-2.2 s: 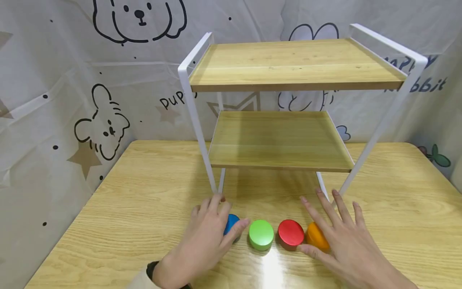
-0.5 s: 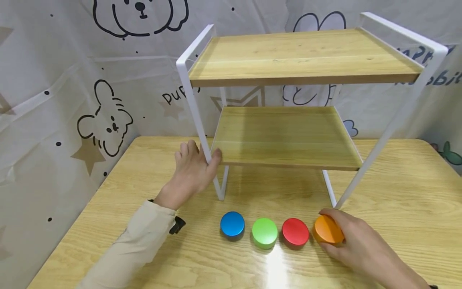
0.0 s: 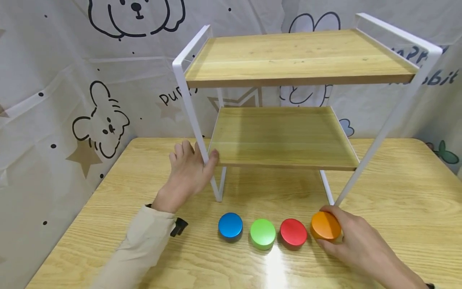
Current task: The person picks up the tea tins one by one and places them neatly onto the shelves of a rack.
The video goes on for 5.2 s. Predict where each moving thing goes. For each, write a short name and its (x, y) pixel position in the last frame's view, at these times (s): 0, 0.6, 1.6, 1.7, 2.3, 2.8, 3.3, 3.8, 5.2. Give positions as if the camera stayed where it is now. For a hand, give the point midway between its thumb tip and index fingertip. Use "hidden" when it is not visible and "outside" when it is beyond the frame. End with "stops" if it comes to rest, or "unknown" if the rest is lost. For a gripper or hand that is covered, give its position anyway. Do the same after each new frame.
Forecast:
orange tea tin: (326, 227) (324, 223) (326, 219) (324, 219) (314, 212) (301, 207) (285, 200) (272, 193) (236, 150)
right hand: (315, 224) (314, 221) (316, 215) (315, 216) (305, 210) (291, 205) (276, 197) (263, 190) (229, 151)

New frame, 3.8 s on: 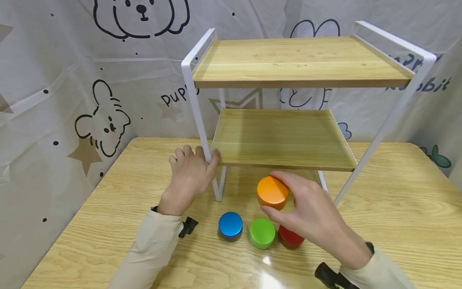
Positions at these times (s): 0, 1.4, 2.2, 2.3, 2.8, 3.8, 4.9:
orange tea tin: (273, 193) (238, 150) (232, 146) stops
right hand: (265, 189) (231, 151) (226, 144) (226, 144) (234, 145) (277, 196) (283, 232)

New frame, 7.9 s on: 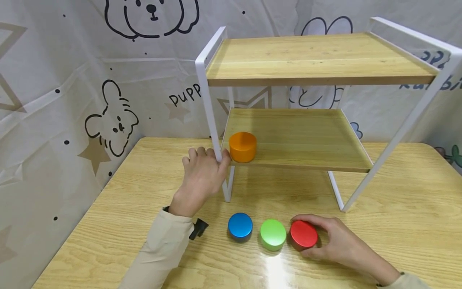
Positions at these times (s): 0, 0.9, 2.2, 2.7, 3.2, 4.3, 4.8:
red tea tin: (303, 235) (302, 235) (301, 224) (297, 205) (286, 195) (286, 147) (280, 145)
right hand: (294, 235) (292, 232) (291, 220) (287, 202) (278, 191) (276, 146) (271, 144)

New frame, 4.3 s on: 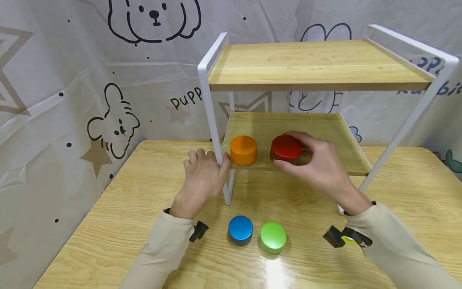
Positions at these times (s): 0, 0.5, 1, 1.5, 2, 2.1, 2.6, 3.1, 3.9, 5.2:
right hand: (276, 150) (271, 147) (270, 147) (269, 148) (269, 148) (269, 148) (270, 149) (274, 142) (272, 151) (298, 162)

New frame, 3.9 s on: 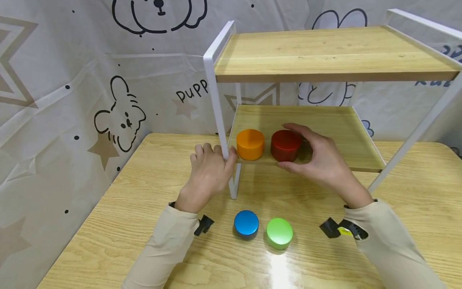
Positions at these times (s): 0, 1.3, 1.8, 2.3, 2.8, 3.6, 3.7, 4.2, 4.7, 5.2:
right hand: (280, 146) (307, 158) (317, 171) (317, 181) (301, 192) (282, 210) (281, 212) (271, 223) (271, 228) (271, 230)

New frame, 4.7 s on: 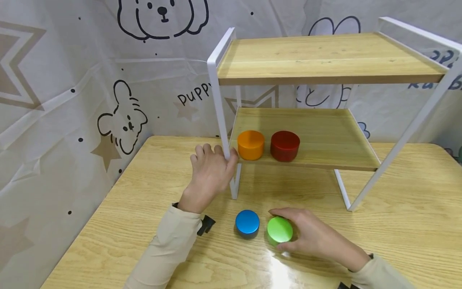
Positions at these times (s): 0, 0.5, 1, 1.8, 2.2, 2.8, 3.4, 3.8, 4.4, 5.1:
green tea tin: (279, 231) (279, 231) (280, 231) (280, 226) (281, 221) (282, 221) (283, 220) (287, 215) (291, 211) (294, 208)
right hand: (271, 227) (272, 229) (271, 229) (271, 223) (272, 219) (274, 218) (274, 217) (277, 212) (281, 209) (286, 206)

